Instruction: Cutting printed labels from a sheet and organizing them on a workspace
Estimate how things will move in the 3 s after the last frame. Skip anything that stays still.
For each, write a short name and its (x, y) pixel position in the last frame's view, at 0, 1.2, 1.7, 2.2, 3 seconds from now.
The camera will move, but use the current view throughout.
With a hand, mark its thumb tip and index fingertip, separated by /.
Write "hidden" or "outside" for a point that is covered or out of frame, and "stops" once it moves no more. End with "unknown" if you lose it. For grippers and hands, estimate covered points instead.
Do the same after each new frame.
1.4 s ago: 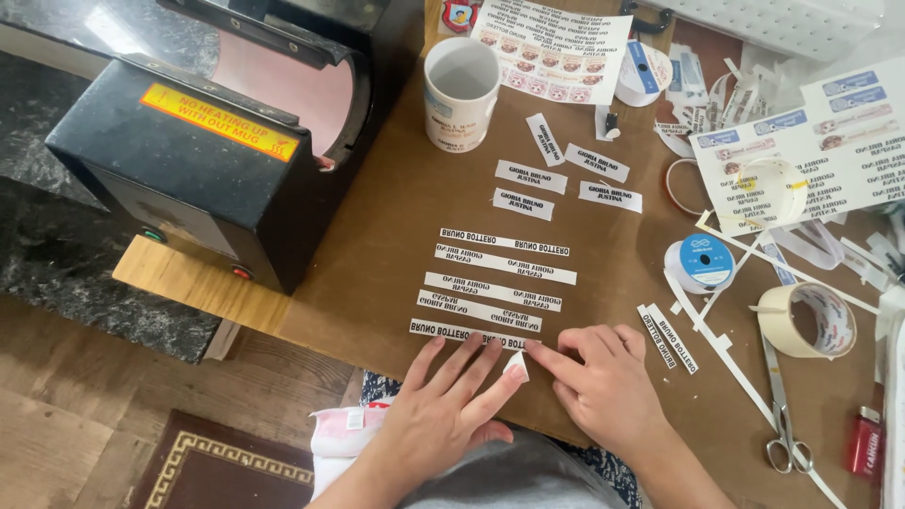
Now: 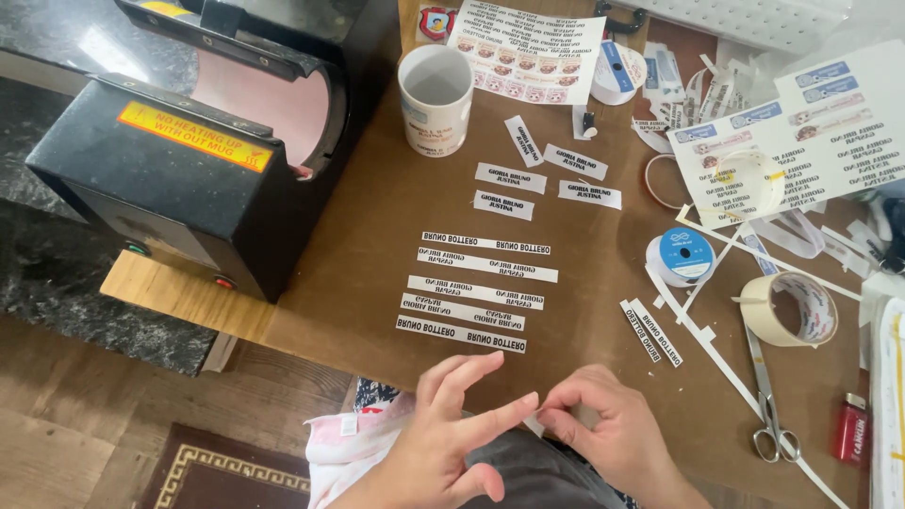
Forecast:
small white paper scrap: (533, 423) (644, 406) stops
long BRUNO BOTTERO label strip: (486, 242) (487, 218) (486, 223) (475, 231) (475, 305)
left hand: (496, 490)/(529, 401) (438, 239)/(435, 236) (444, 243)/(435, 239) (431, 247)/(432, 234) (409, 254)/(414, 239)
right hand: (541, 415)/(548, 419) (639, 380)/(669, 383) (495, 232)/(500, 209) (488, 220)/(492, 218) (518, 329)/(525, 312)

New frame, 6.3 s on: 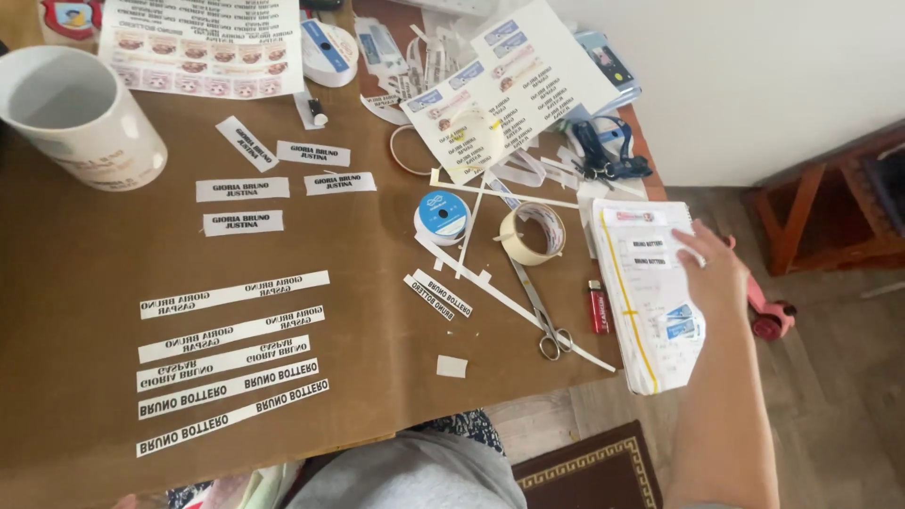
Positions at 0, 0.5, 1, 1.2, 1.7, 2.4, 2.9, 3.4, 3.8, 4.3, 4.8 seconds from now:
right hand: (682, 259)/(674, 235) (568, 273)/(564, 258) (340, 422)/(327, 387) (340, 424)/(327, 392) (339, 430)/(326, 400) (338, 432)/(325, 400) (329, 442)/(309, 382) (332, 433)/(314, 373) (322, 422)/(304, 353) (326, 414)/(308, 351) (338, 384)/(331, 319)

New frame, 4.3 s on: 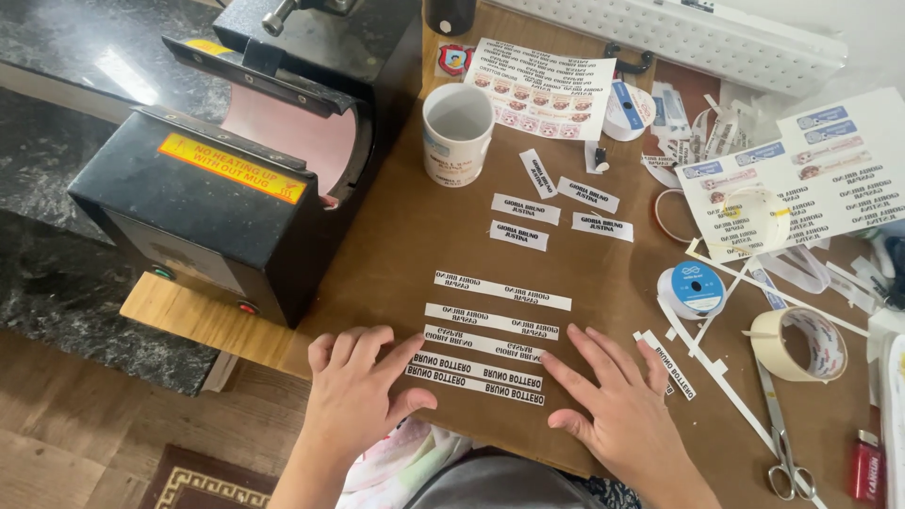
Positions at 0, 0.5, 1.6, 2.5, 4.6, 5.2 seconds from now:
printed label sheet with blue stickers and names: (792, 181) (792, 181) (792, 181) (792, 181) outside (872, 128)
left hand: (437, 402)/(418, 338) (440, 396)/(413, 328) (446, 394)/(425, 312) (465, 357)/(440, 283) (476, 394)/(475, 379) (690, 261)/(662, 171)
right hand: (551, 419)/(544, 357) (564, 399)/(569, 339) (547, 395)/(557, 333) (550, 363)/(564, 306) outside outside

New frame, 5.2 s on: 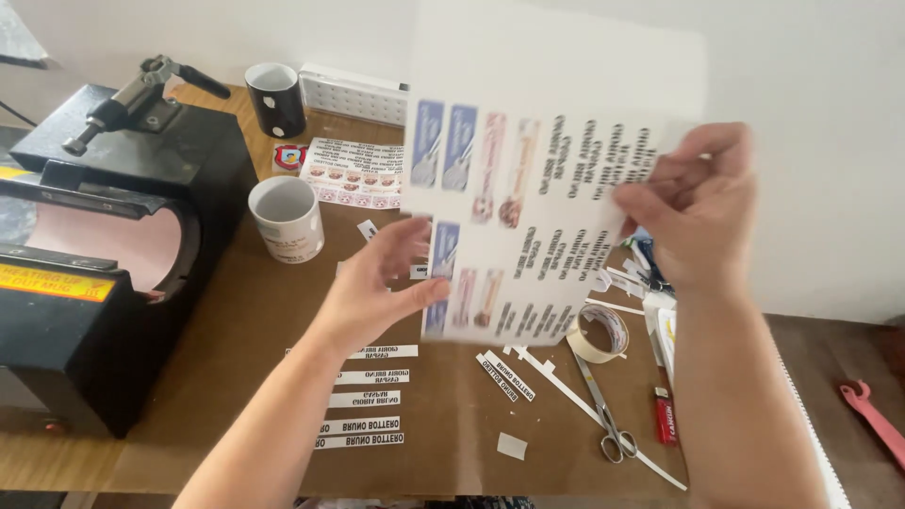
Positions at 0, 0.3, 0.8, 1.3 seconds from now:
printed label sheet with blue stickers and names: (544, 177) (498, 223) (412, 224) (410, 238)
metal scissors: (604, 413) (604, 413) (604, 413) (619, 433)
left hand: (443, 283)/(426, 223) (469, 299)/(459, 274) (404, 302)/(398, 272) (398, 305)/(395, 281)
right hand: (620, 191)/(681, 159) (567, 200)/(614, 180) (614, 429)/(626, 436) (628, 482)/(651, 484)

